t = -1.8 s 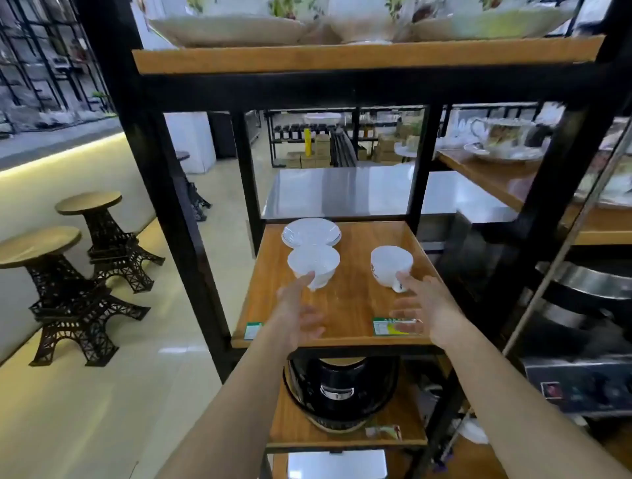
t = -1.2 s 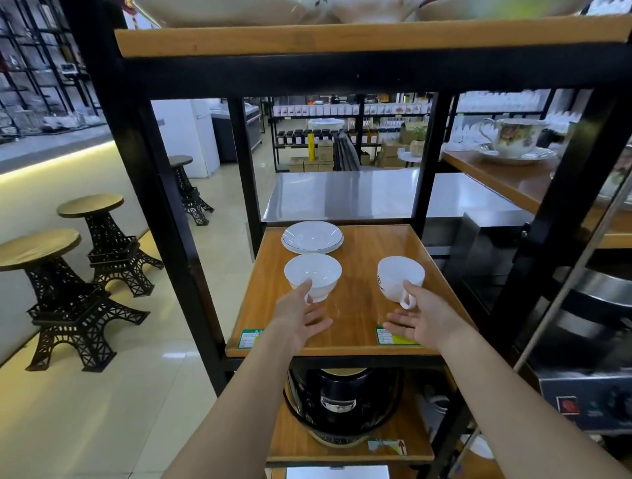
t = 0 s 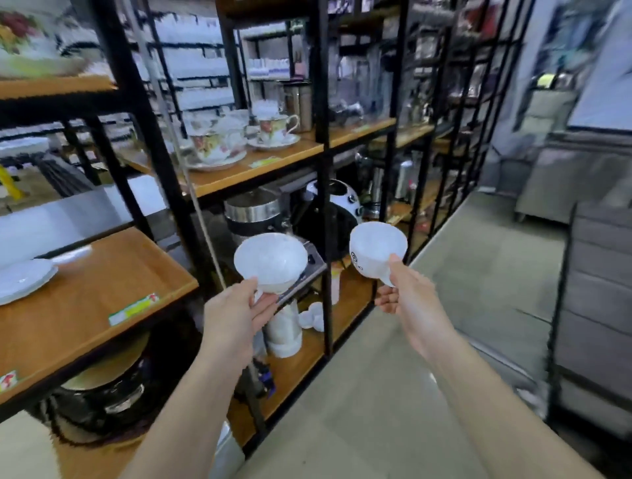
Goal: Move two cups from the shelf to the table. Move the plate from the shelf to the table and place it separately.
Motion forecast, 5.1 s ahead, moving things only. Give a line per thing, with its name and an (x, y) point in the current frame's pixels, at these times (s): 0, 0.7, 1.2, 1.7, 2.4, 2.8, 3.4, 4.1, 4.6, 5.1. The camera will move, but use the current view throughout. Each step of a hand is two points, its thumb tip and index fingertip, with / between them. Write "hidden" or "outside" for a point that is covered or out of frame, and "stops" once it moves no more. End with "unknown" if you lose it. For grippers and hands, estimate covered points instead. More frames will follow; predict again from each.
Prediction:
wide white cup: (271, 263) outside outside outside outside stops
small white cup with logo: (377, 249) outside outside outside outside outside stops
left hand: (259, 277)/(261, 276) outside outside outside outside outside/(613, 290) (500, 273)/(454, 258) (172, 300)/(126, 296) (18, 281)/outside outside
right hand: (391, 255)/(382, 271) outside outside outside outside outside (560, 279)/(553, 243) (207, 297)/(210, 246) (53, 276)/(70, 233) (25, 268)/(66, 250)

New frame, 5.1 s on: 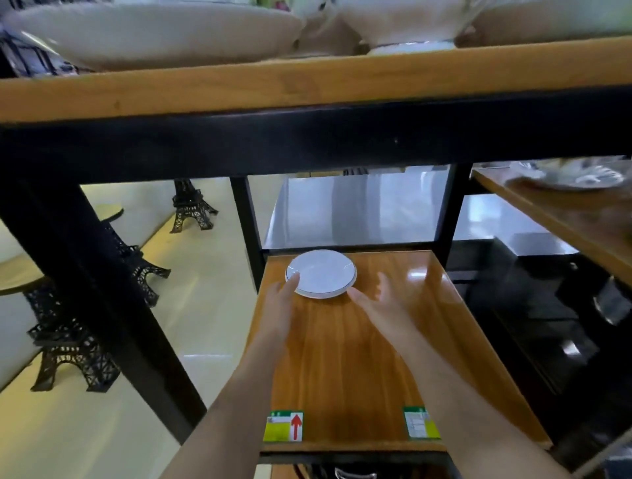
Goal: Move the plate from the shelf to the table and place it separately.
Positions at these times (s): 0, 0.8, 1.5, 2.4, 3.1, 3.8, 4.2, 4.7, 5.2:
white saucer with dark rim line: (321, 272) (321, 272) (325, 279) (351, 338) hidden hidden hidden hidden hidden
plain white saucer: (321, 294) (321, 294) (325, 303) (353, 392) hidden hidden hidden hidden hidden
left hand: (298, 271)/(288, 275) (288, 266)/(283, 279) (304, 288)/(296, 287) (329, 338)/(319, 323) outside unknown
right hand: (346, 284)/(378, 268) (343, 271)/(351, 279) (348, 288)/(355, 282) (376, 331)/(382, 317) unknown

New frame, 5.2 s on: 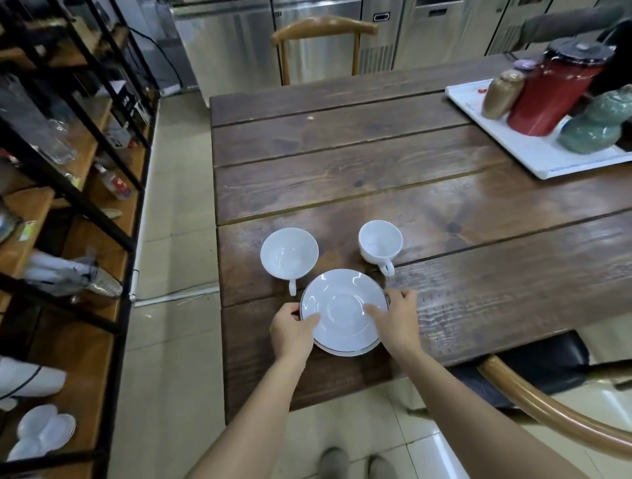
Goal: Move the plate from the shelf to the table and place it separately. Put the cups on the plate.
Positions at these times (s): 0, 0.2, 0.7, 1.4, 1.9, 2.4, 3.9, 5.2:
small white cup with logo: (380, 243) (380, 243) (380, 243) (380, 243) (380, 243) (380, 243) (463, 252) (464, 251)
white saucer with dark rim line: (344, 310) (344, 308) (352, 304) (474, 256) (456, 262) stops
plain white saucer: (344, 353) (349, 311) stops
left hand: (316, 313)/(306, 308) (314, 308)/(299, 318) (316, 300)/(306, 315) (443, 270)/(437, 256) (436, 279)/(421, 263) (385, 215)/(376, 215) (457, 228)/(448, 236) (272, 232)/(279, 241)
right hand: (365, 303)/(380, 295) (369, 301)/(392, 307) (383, 297)/(394, 306) (504, 253)/(511, 257) (487, 262)/(492, 266) (453, 217)/(451, 220) (478, 224)/(468, 236) (301, 220)/(294, 237)

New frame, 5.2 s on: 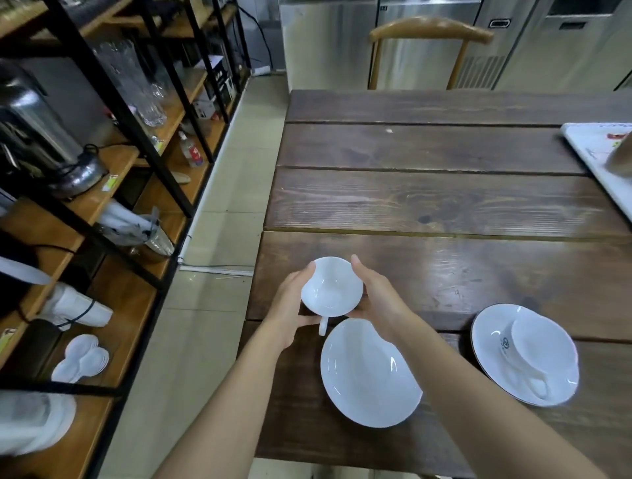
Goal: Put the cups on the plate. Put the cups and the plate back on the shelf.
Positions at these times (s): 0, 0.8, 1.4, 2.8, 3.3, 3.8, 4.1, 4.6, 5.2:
wide white cup: (331, 286) (372, 351) (370, 354) outside hidden hidden hidden hidden hidden
plain white saucer: (370, 372) (370, 372) (370, 372) outside hidden hidden hidden hidden hidden
left hand: (314, 261)/(319, 269) (356, 314)/(351, 330) (346, 334)/(303, 330) outside unknown
right hand: (349, 255)/(336, 267) (386, 317)/(384, 318) (403, 330)/(417, 334) outside unknown

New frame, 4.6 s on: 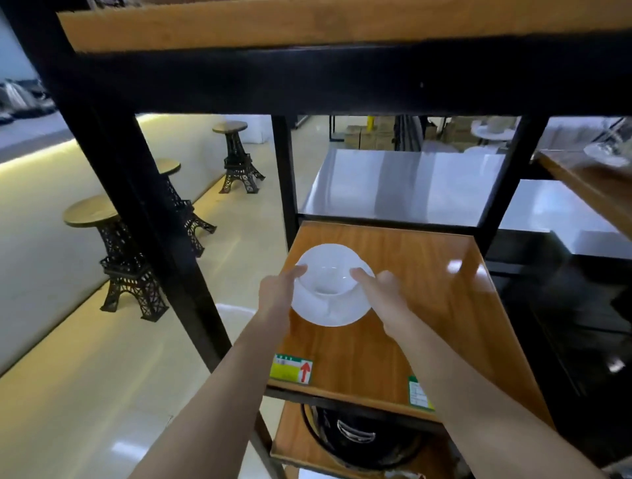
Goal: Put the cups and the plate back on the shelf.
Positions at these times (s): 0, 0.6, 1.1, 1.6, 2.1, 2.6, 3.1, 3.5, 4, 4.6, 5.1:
plain white saucer: (331, 291) (321, 280) stops
left hand: (308, 266)/(297, 275) (302, 256)/(290, 264) (318, 260)/(291, 244) (414, 407)/(358, 338) unknown
right hand: (352, 268)/(362, 275) (339, 257)/(347, 273) (362, 271)/(394, 246) (423, 414)/(460, 332) unknown

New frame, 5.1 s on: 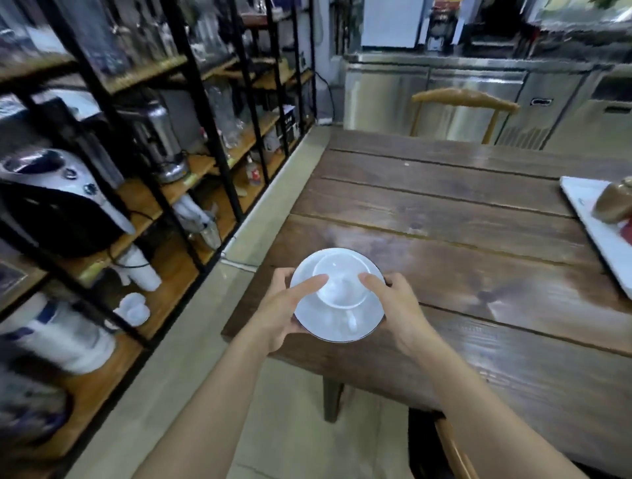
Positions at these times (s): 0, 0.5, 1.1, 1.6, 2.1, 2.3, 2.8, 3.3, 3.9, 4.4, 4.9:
small white cup with logo: (342, 281) outside outside outside outside outside outside outside stops
white saucer with dark rim line: (338, 298) outside outside outside outside outside outside outside stops
left hand: (328, 277)/(310, 272) outside outside outside outside outside outside outside unknown
right hand: (360, 272)/(368, 282) outside outside outside outside outside outside outside outside outside outside

